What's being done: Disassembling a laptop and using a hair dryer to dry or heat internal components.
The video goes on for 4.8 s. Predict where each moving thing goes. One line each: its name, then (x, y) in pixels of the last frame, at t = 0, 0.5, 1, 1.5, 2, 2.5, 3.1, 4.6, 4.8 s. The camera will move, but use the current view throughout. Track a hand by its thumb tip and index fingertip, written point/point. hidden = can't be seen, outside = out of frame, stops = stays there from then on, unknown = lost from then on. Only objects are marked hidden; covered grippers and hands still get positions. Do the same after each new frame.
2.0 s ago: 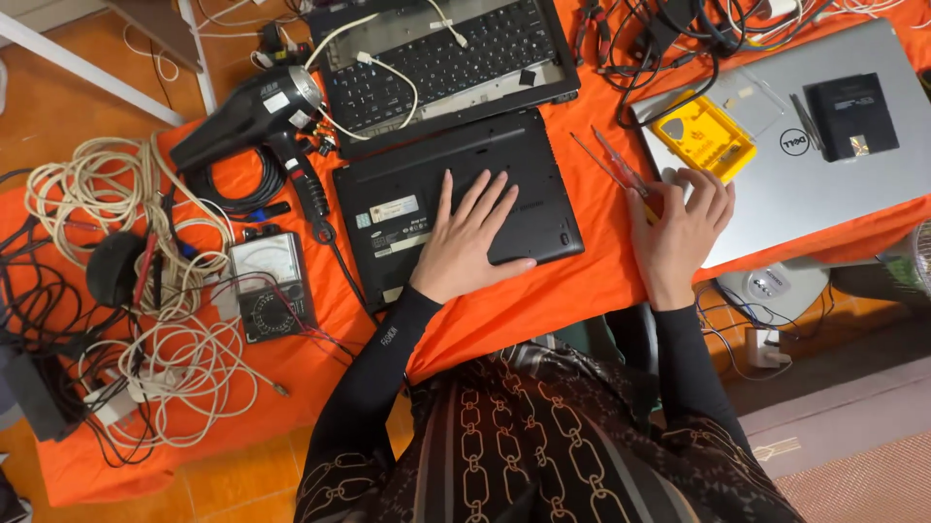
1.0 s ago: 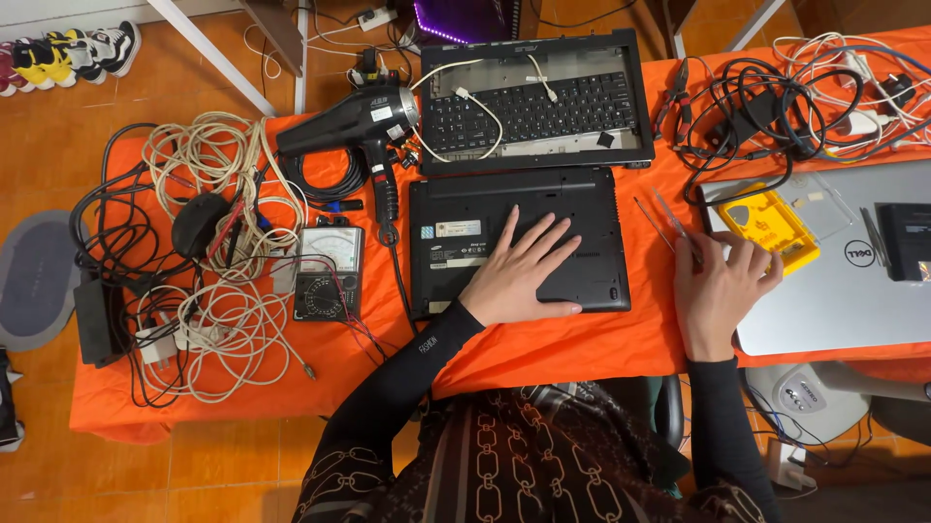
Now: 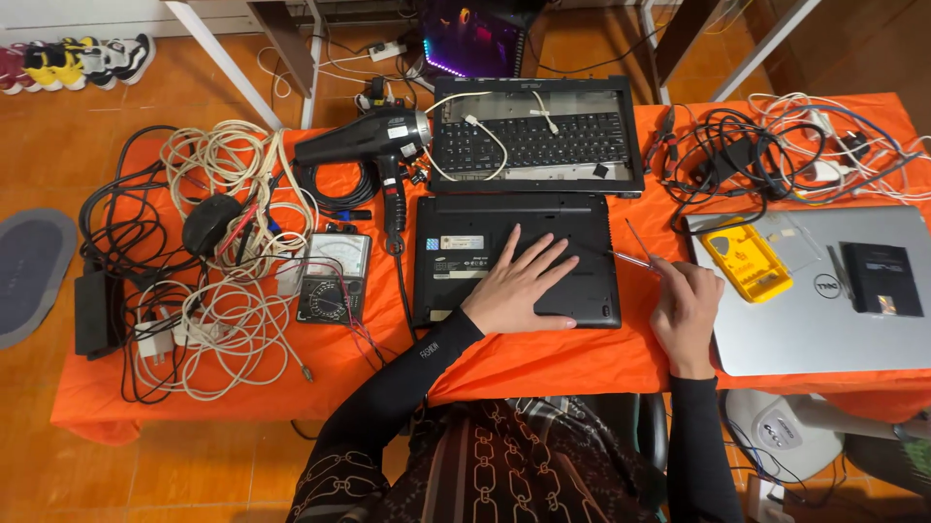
clear red-handled screwdriver: (637, 261) (624, 273) (635, 266) (636, 263) (642, 262) (644, 261) (643, 264) (643, 298) (637, 301)
left hand: (570, 329)/(571, 258) (569, 331)/(574, 262) (571, 327)/(581, 268) (579, 326)/(600, 297) (586, 330)/(602, 282) (585, 328)/(599, 281) (590, 325)/(570, 246) (589, 324)/(584, 259) (589, 326)/(583, 260)
right hand: (666, 285)/(655, 261) (643, 284)/(645, 268) (648, 280)/(651, 268) (651, 278)/(653, 265) (653, 275)/(655, 263) (653, 275)/(658, 263) (652, 277)/(660, 264) (650, 307)/(657, 299) (645, 306)/(656, 301)

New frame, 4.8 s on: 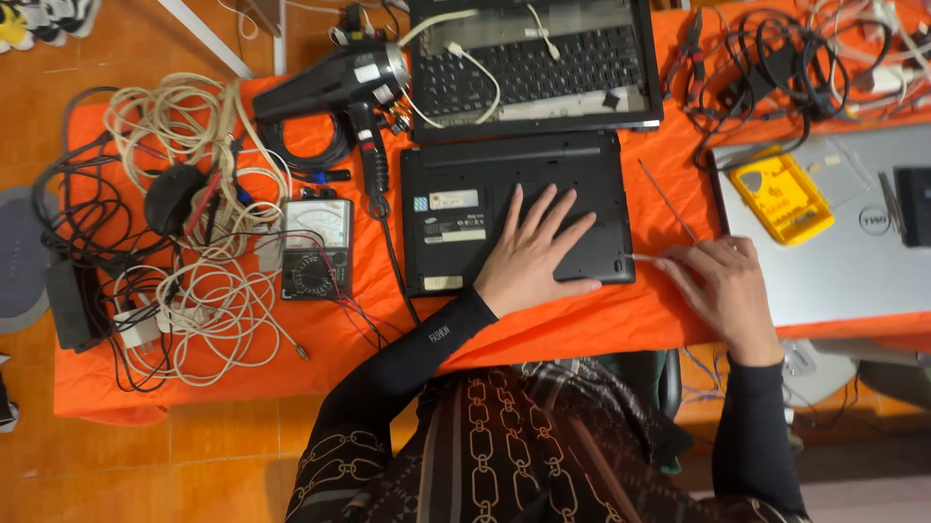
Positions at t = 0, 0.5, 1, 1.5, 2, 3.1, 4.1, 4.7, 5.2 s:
clear red-handled screwdriver: (650, 259) (651, 259) (656, 260) (648, 268) (641, 281) (639, 280) (637, 282) (647, 252) (648, 246)
left hand: (596, 290)/(589, 216) (598, 285)/(589, 214) (597, 286)/(588, 214) (597, 290)/(585, 215) (596, 294)/(585, 219) (608, 293)/(574, 227) stops
right hand: (660, 264)/(672, 257) (657, 261)/(669, 258) (659, 265)/(670, 259) (657, 267)/(670, 268) (653, 279)/(664, 278) (651, 280)/(661, 279) (646, 283)/(654, 278) (663, 267)/(664, 258) (664, 267)/(666, 248)

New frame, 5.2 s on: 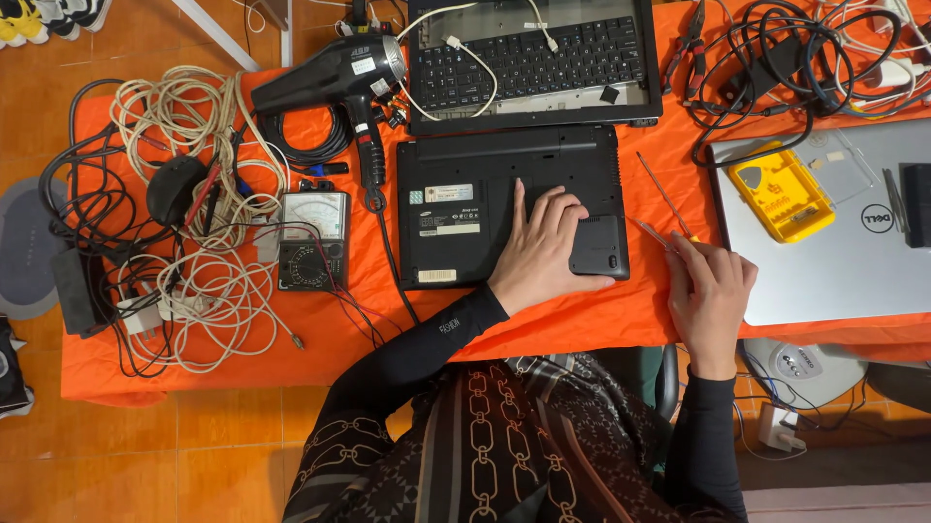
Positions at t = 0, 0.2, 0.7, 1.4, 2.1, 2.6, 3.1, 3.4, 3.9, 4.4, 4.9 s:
clear red-handled screwdriver: (656, 235) (660, 240) (653, 237) (651, 266) (649, 269) (631, 280) (659, 253) (681, 191) (573, 164) (550, 191) (553, 197)
left hand: (609, 287)/(575, 217) (608, 286)/(575, 216) (608, 282)/(576, 215) (609, 271)/(580, 213) (625, 241)/(617, 242) (627, 235)/(617, 239) (618, 277)/(613, 243) (622, 279)/(621, 256) (600, 277)/(626, 260) (598, 281)/(621, 261) (601, 275)/(608, 269)
right hand: (672, 257)/(675, 237) (673, 258)/(676, 238) (668, 254)/(670, 240) (664, 278)/(665, 261) (656, 279)/(663, 269) (645, 292)/(651, 279) (679, 265)/(680, 250) (682, 203)/(687, 185) (595, 164)/(584, 150) (568, 185)/(562, 180) (571, 189)/(567, 186)

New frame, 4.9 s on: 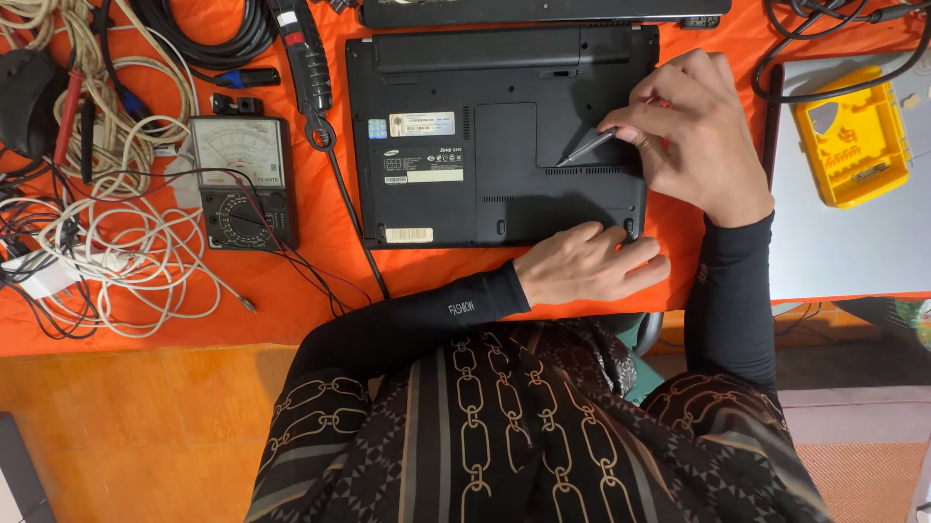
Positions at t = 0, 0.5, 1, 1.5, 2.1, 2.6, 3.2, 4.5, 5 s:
clear red-handled screwdriver: (589, 144) (584, 152) (564, 157) (630, 72) (704, 82) (696, 147) hidden (693, 124) (693, 124)
black L-shaped laptop cover panel: (545, 185) (545, 185) (545, 185) (545, 185) (545, 185) (556, 182) (556, 164) (297, 23) (291, 32)
left hand: (633, 253)/(644, 250) (637, 264)/(640, 262) (637, 266)/(645, 262) (634, 257)/(674, 249) (652, 267)/(680, 174) (654, 275)/(671, 192) (665, 270)/(653, 187) (107, 0)/outside (89, 17)/outside
right hand: (617, 134)/(612, 130) (607, 141)/(601, 139) (582, 156)/(578, 141) (681, 89)/(665, 66) (700, 99)/(715, 49) (703, 93)/(715, 61) (668, 109)/(662, 126) outside outside

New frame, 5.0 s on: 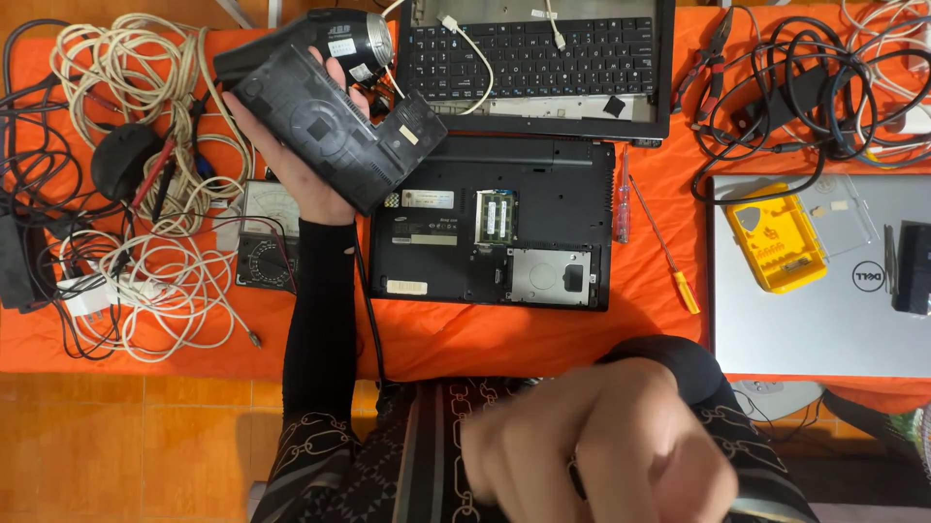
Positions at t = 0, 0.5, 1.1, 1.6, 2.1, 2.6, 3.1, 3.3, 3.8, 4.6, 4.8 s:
black L-shaped laptop cover panel: (335, 131) (333, 125) (367, 131) (392, 141) (414, 92) (451, 121) (467, 123) (469, 123) (489, 113) stops
left hand: (219, 103)/(302, 60) (225, 106)/(300, 58) (248, 90)/(330, 49) (276, 100)/(366, 57) (331, 105)/(420, 73) (375, 115)/(462, 106) (394, 124)/(460, 110) (417, 127)/(466, 112) (430, 128)/(456, 132) (432, 136)/(447, 143) (432, 136)/(454, 130)
right hand: outside (604, 442)/(653, 436) (467, 201)/(486, 184) (460, 222)/(422, 122) (476, 191)/(446, 100) (468, 127)/(487, 109) (496, 114)/(506, 117) (502, 113)/(509, 111) (514, 103)/(528, 100) (509, 110)/(527, 102) (507, 112)/(526, 103)

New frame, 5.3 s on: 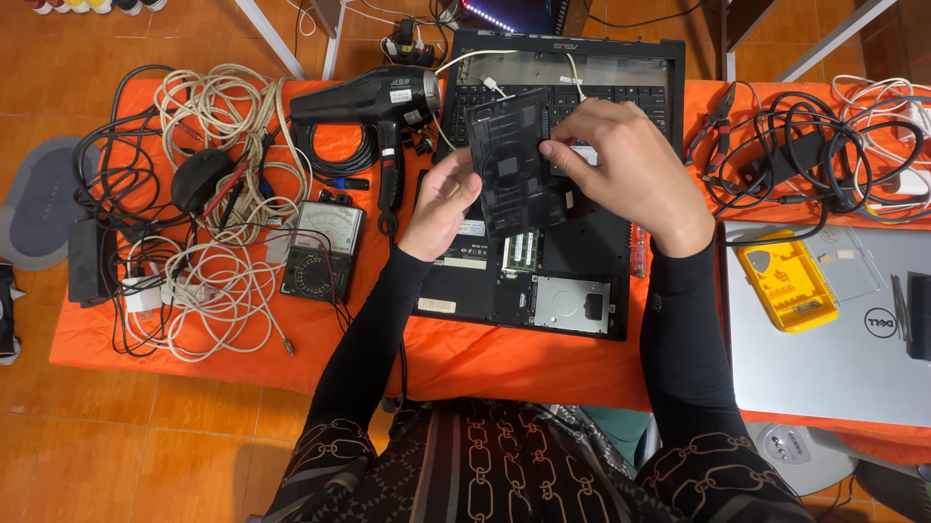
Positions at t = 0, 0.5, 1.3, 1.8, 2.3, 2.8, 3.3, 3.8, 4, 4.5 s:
black L-shaped laptop cover panel: (519, 166) (523, 190) (519, 177) (497, 200) (458, 185) (263, 131) (258, 133) (257, 133) (239, 140) (355, 139)
black hair dryer: (377, 97) (377, 97) (377, 97) (377, 97) (377, 97) (377, 97) (362, 89) (369, 80) (412, 64) (588, 128)
left hand: (477, 178)/(491, 150) (472, 164)/(489, 159) (468, 175)/(488, 170) (446, 220)/(509, 178) (423, 212)/(469, 129) (208, 159)/(232, 100) (207, 160)/(218, 106) (205, 165)/(219, 108) (195, 178)/(204, 118) (306, 162)/(323, 112)
right hand: (544, 150)/(557, 144) (539, 170)/(557, 166) (536, 153)/(550, 156) (514, 164)/(525, 171) (501, 150)/(511, 141) (491, 132)/(497, 111) (359, 147)/(395, 136) (374, 137)/(403, 133) (421, 134)/(447, 117) (575, 188)/(572, 186)

